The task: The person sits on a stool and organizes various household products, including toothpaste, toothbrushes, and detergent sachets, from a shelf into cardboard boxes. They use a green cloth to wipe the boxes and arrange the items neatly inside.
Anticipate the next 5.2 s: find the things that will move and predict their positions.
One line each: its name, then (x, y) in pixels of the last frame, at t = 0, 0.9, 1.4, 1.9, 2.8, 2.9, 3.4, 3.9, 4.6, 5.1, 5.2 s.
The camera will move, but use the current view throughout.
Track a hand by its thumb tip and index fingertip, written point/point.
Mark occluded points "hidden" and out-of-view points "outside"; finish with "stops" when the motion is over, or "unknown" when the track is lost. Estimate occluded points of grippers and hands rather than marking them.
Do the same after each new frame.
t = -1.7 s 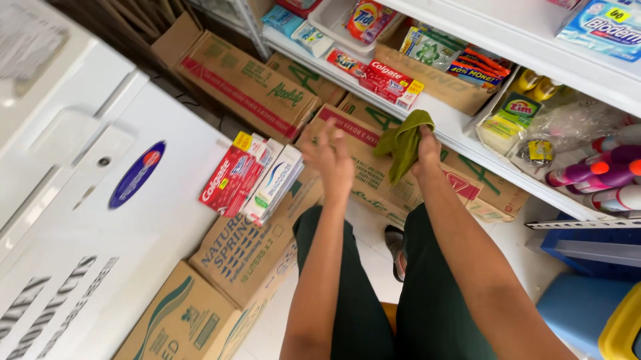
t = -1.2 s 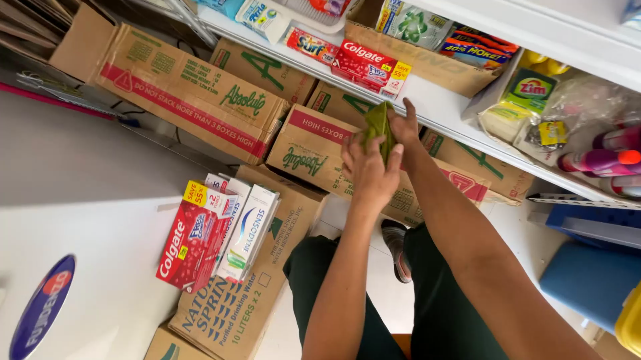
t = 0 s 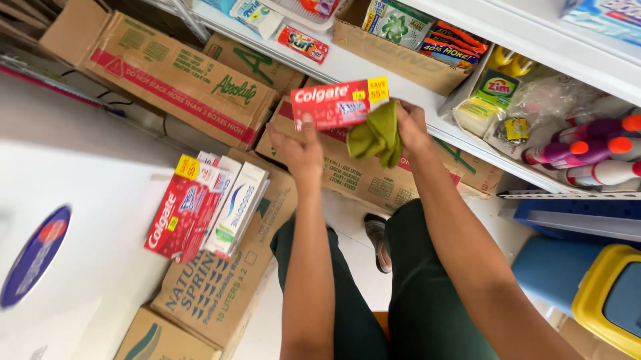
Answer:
green cloth: (377, 135) (358, 187) (359, 185) (359, 188) (342, 110) (350, 125) (329, 133) (348, 129) (351, 124) (348, 120) (336, 120)
red Colgate twin pack: (339, 104) (205, 235) (224, 221) stops
left hand: (312, 119)/(279, 124) (187, 244)/(178, 257) (189, 246)/(168, 274) (335, 170)/(290, 158) (338, 123)/(334, 124) (341, 124)/(342, 125) (307, 117)/(319, 116) (290, 118)/(304, 111) (308, 96)/(292, 100) (333, 95)/(291, 102) (326, 95)/(285, 105)
right hand: (386, 98)/(386, 101) (368, 169)/(362, 163) (365, 171)/(362, 163) (353, 163)/(349, 157) (352, 128)/(346, 123) (342, 141)/(337, 126) (376, 79)/(382, 103) (416, 87)/(419, 80) (381, 126)/(376, 104) (355, 107)/(364, 102) (358, 98)/(365, 96)

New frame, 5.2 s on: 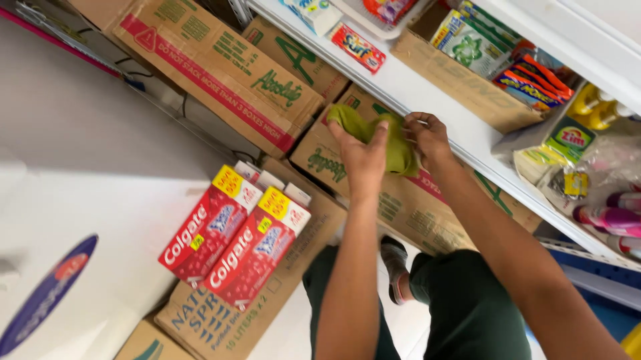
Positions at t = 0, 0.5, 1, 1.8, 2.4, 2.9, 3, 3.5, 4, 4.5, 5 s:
green cloth: (381, 140) (349, 132) (358, 137) (366, 113) (443, 154) (369, 176) (366, 182) (385, 186) (404, 173) (419, 152) (464, 127)
red Colgate twin pack: (257, 248) (257, 248) (257, 248) (257, 248) (257, 248) (247, 251) (247, 251) (228, 223) (258, 248) stops
red Surf detergent bar: (358, 48) (361, 51) (345, 47) (314, 8) stops
cardboard box of detergent sachets: (483, 70) (483, 70) (483, 70) (483, 70) (483, 70) (483, 70) (483, 70) (483, 70) (483, 70) (483, 70) (487, 49)
left hand: (386, 118)/(331, 117) (370, 120)/(326, 140) (372, 128)/(339, 146) (413, 108)/(386, 94) (402, 146)/(398, 128) (208, 282)/(163, 291) (197, 279)/(154, 287) (207, 246)/(193, 246) (202, 277)/(166, 301) (404, 205)/(407, 190) (432, 153)/(426, 137)
right hand: (405, 117)/(412, 115) (378, 75)/(386, 61) (366, 74)/(376, 74) (405, 106)/(391, 74) (462, 122)/(446, 137) (385, 153)/(394, 159) (389, 161)/(398, 167) (418, 165)/(408, 159) (438, 149)/(436, 156) (450, 116)/(471, 105) (493, 96)/(499, 84)

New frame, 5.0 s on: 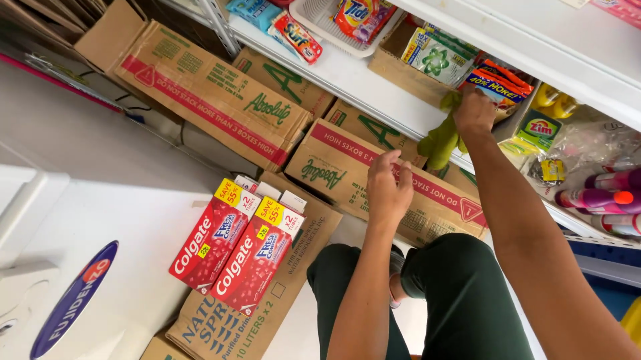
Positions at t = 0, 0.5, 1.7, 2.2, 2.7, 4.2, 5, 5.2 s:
green cloth: (443, 138) (427, 156) (413, 256) (450, 237) (458, 288) (590, 260) (529, 250) (522, 253)
cardboard box of detergent sachets: (451, 68) (438, 99) (420, 163) (435, 162) (430, 206) (429, 234) stops
bunch of orange Wings sachets: (494, 90) (494, 90) (494, 90) (494, 90) (494, 90) (487, 235) (181, 229) (175, 223)
left hand: (405, 166)/(399, 152) (390, 151)/(378, 139) (399, 214)/(403, 209) (440, 205)/(446, 203) (442, 264)/(444, 264) (470, 237)/(477, 235) (150, 258)/(138, 254) (167, 250)/(139, 243)
right hand: (463, 108)/(467, 97) (439, 152)/(438, 136) (421, 229)/(414, 211) (462, 212)/(450, 193) (469, 269)/(452, 250) outside (580, 240)/(559, 233) (570, 242)/(555, 234)

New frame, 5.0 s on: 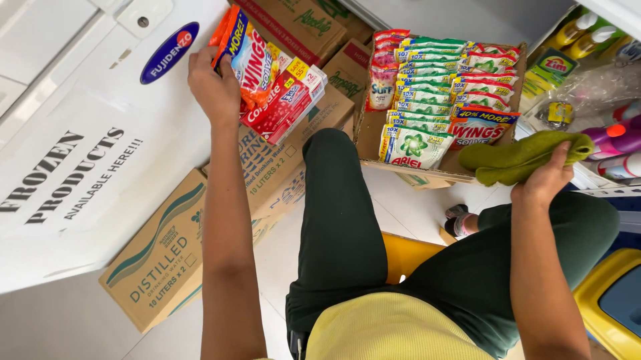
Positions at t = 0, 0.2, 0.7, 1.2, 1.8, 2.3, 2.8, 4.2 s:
green cloth: (523, 158) (517, 165) (499, 170) (461, 194) (496, 167) (496, 165) (516, 155) (540, 157)
bunch of orange Wings sachets: (245, 58) (244, 52) (234, 59) (224, 67) (217, 65) (229, 65) (169, 148) (169, 148)
bunch of orange Wings sachets: (481, 127) (481, 127) (481, 127) (481, 127) (481, 127) (481, 127) (481, 127) (434, 75)
right hand: (569, 146)/(554, 145) (562, 155)/(551, 150) (507, 162)/(506, 154) (504, 191)/(505, 182) (533, 157)/(527, 151) (544, 152)/(530, 147) (577, 146)/(559, 141) (604, 155)/(584, 136)

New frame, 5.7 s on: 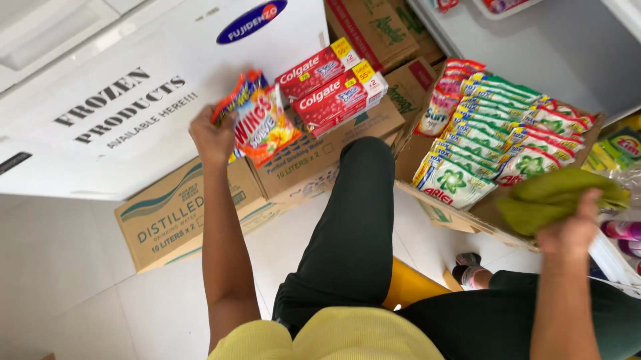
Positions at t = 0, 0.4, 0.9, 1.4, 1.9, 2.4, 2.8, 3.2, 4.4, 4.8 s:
green cloth: (556, 198) (384, 95) (415, 109) (540, 173) (529, 179) (524, 175) (471, 122) (285, 132) (327, 155) (325, 155)
red Colgate twin pack: (339, 98) (339, 98) (339, 98) (339, 98) (354, 100) (311, 129) (198, 179) (214, 172) (201, 170) (201, 170)
red Colgate twin pack: (316, 69) (316, 69) (316, 69) (316, 69) (338, 65) (282, 95) (167, 196) (184, 189) stops
stack of white Sensodyne boxes: (369, 100) (369, 100) (369, 100) (369, 100) (369, 100) (369, 100) (369, 100) (369, 100) (351, 84) (351, 86)
bunch of orange Wings sachets: (256, 120) (277, 127) (276, 130) (257, 138) stops
left hand: (235, 113)/(226, 108) (261, 117)/(244, 106) (310, 156)/(303, 143) (301, 75)/(302, 92) (308, 89)/(302, 97) (253, 130)/(261, 130) (181, 219)/(191, 217) (208, 196)/(213, 213) (337, 79)/(313, 76) (338, 80)/(315, 80)
right hand: (597, 192)/(574, 177) (425, 76)/(397, 69) (479, 102)/(443, 92) (593, 181)/(573, 161) (579, 184)/(556, 164) (573, 183)/(557, 164) (507, 123)/(489, 105) (328, 110)/(305, 111) (343, 105)/(356, 115) (343, 96)/(349, 114)

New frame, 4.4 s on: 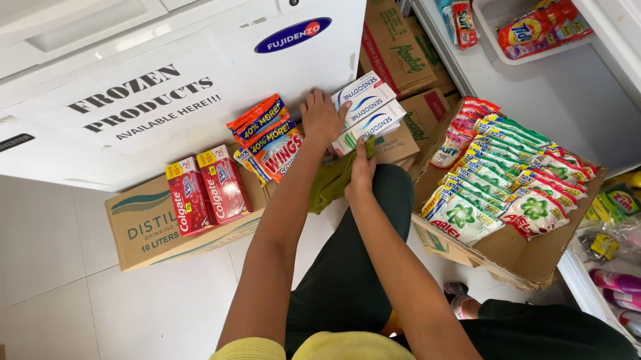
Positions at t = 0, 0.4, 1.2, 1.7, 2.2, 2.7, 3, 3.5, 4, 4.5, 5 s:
green cloth: (335, 178) (333, 178) (331, 176) (345, 188) (275, 224) (242, 215) (249, 213) (375, 146) (550, 209) (549, 247) (527, 229)
stack of white Sensodyne boxes: (365, 112) (363, 112) (357, 114) (350, 124) (214, 182) (185, 192) (175, 187) (181, 183) stops
bunch of orange Wings sachets: (257, 121) (257, 121) (257, 121) (257, 121) (257, 121) (257, 121) (257, 121) (262, 118) (249, 115) (255, 116) (231, 128)
bunch of orange Wings sachets: (275, 152) (275, 152) (275, 152) (275, 152) (275, 152) (275, 152) (275, 152) (284, 155) (260, 156) stops
left hand: (351, 105)/(327, 99) (351, 105)/(327, 103) (351, 110)/(327, 108) (339, 121)/(318, 121) (215, 193)/(206, 204) (185, 200)/(177, 218) (166, 195)/(126, 204) (262, 142)/(246, 137) (236, 133)/(219, 132) (249, 130)/(228, 118) (295, 91)/(294, 90)
right hand: (358, 132)/(367, 142) (358, 123)/(360, 140) (357, 123)/(379, 141) (357, 152)/(391, 158) (248, 203)/(286, 173) (209, 201)/(224, 191) (221, 201)/(245, 176) (386, 107)/(398, 102) (612, 185)/(592, 174) (617, 233)/(597, 223) (563, 209)/(566, 207)

